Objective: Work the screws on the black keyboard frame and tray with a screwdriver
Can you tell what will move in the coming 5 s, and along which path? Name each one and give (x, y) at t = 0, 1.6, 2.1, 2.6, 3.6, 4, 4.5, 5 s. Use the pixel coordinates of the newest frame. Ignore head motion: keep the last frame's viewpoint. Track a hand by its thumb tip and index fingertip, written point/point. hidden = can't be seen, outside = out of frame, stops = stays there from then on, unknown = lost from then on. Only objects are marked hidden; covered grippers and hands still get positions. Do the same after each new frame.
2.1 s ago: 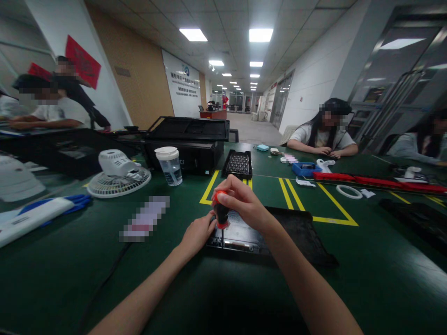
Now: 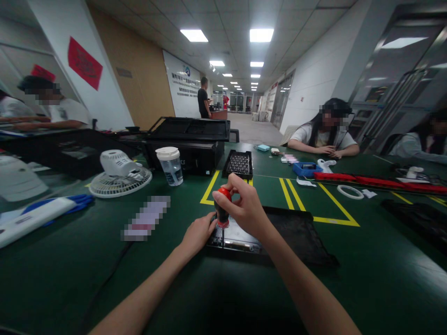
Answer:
right hand: (215, 193)/(227, 198) (214, 192)/(223, 201) (214, 193)/(222, 202) (213, 194)/(226, 199) (231, 184)/(217, 192) (229, 186)/(213, 190) (227, 190)/(212, 194) (225, 193)/(211, 194)

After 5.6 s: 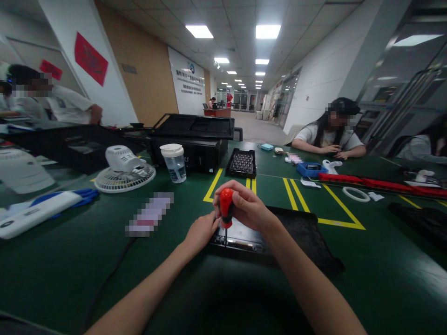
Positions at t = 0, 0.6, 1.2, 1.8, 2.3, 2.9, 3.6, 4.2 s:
right hand: (232, 195)/(219, 194) (231, 199)/(221, 193) (227, 201)/(220, 194) (230, 198)/(225, 192) (232, 196)/(232, 192) (229, 197)/(235, 195) stops

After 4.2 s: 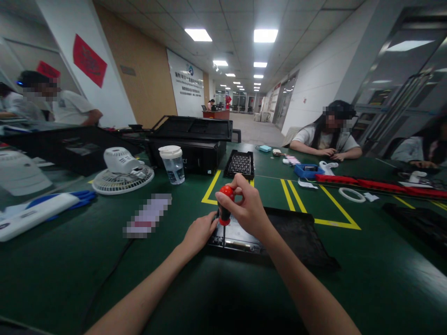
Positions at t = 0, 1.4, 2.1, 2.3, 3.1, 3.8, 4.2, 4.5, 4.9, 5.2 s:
right hand: (219, 196)/(231, 196) (220, 192)/(232, 200) (225, 189)/(237, 193) (224, 190)/(234, 189) (230, 190)/(219, 193) (228, 190)/(217, 194) stops

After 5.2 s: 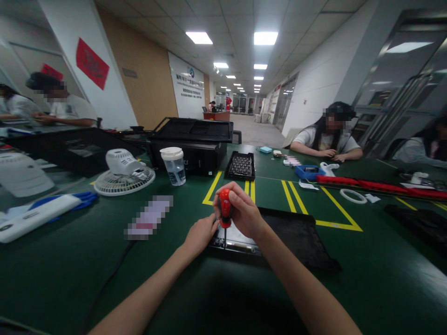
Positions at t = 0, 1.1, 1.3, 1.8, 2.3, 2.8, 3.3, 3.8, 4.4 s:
red and black screwdriver: (226, 214) (225, 215) (224, 215) (224, 215) (226, 214) (227, 212) (242, 220) (242, 244) (315, 239)
smooth black plastic tray: (275, 238) (275, 238) (274, 238) (275, 238) (275, 238) (275, 238) (272, 239) (269, 236) (269, 204)
left hand: (219, 221)/(218, 222) (220, 221)/(218, 221) (219, 221)/(218, 221) (220, 221)/(219, 221) (219, 221)/(218, 221) (219, 221)/(219, 218) (210, 214)/(213, 211) (208, 213)/(212, 209) (222, 235)/(225, 228)
right hand: (229, 194)/(221, 195) (226, 195)/(222, 194) (225, 195)/(222, 195) (223, 194)/(223, 194) (224, 194)/(228, 194) (230, 189)/(225, 184) (212, 220)/(223, 220) (211, 255)/(216, 247) (290, 236)/(284, 231)

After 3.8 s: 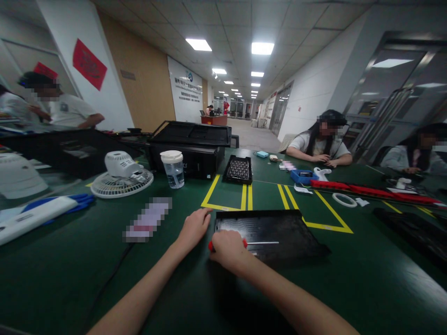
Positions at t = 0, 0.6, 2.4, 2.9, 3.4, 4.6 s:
red and black screwdriver: (242, 244) (308, 238) hidden hidden (348, 288) (224, 243)
smooth black plastic tray: (267, 235) (267, 206) (262, 175) stops
black keyboard frame with cable: (418, 234) (418, 234) (418, 234) (418, 234) (340, 254) (248, 232)
left hand: (210, 215)/(213, 211) (223, 235)/(226, 229) (220, 237)/(223, 232) (220, 238)/(222, 232) (221, 241)/(223, 234) (224, 249)/(222, 235)
right hand: (213, 254)/(217, 247) (286, 237)/(280, 232) unknown

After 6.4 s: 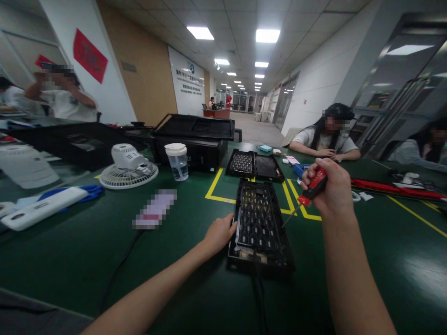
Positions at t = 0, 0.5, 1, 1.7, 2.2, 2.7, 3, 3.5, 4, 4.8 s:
red and black screwdriver: (308, 195) (310, 196) (301, 196) (305, 195) (305, 195) (306, 200) (305, 201) (305, 207) (304, 212) (281, 213)
small black screw: hidden hidden hidden (255, 220) (255, 229) (255, 231) (257, 232) (259, 235) (260, 240) hidden
left hand: (238, 222)/(237, 215) (251, 224)/(252, 219) (264, 227)/(263, 222) (255, 221)/(253, 219) (257, 233)/(255, 228) (256, 233)/(255, 230) (257, 234)/(255, 231) (258, 237)/(257, 235) (259, 240)/(259, 238) (237, 222)/(234, 215)
right hand: (316, 160)/(320, 170) (314, 162)/(319, 171) (305, 163)/(308, 173) (325, 162)/(324, 173) (336, 162)/(334, 176) (349, 165)/(343, 183) (348, 166)/(343, 185) (355, 178)/(347, 196) (355, 186)/(347, 203) (287, 189)/(288, 201)

